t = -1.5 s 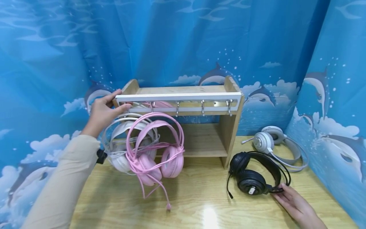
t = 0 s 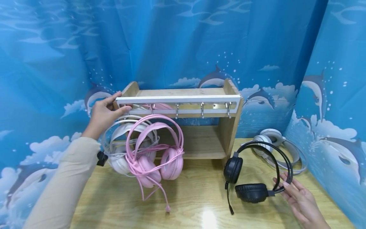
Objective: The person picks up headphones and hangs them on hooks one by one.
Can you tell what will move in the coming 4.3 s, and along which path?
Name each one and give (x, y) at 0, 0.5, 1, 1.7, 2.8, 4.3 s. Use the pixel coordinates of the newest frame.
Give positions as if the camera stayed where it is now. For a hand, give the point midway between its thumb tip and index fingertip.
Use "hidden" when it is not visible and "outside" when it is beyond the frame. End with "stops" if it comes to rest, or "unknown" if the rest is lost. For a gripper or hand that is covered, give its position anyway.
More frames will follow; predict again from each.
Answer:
black headphones: (257, 174) (255, 173) (244, 171) (224, 168) (204, 155) (200, 156)
right hand: (285, 179) (283, 173) (273, 165) (254, 155) (231, 137) (223, 137)

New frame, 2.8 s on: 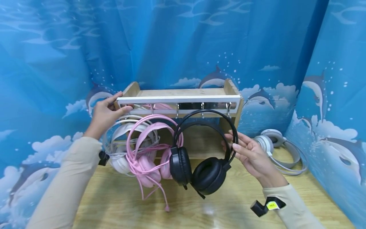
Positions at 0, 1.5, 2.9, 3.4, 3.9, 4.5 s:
right hand: (231, 137) (223, 137) (229, 131) (228, 132) (229, 133) (231, 135)

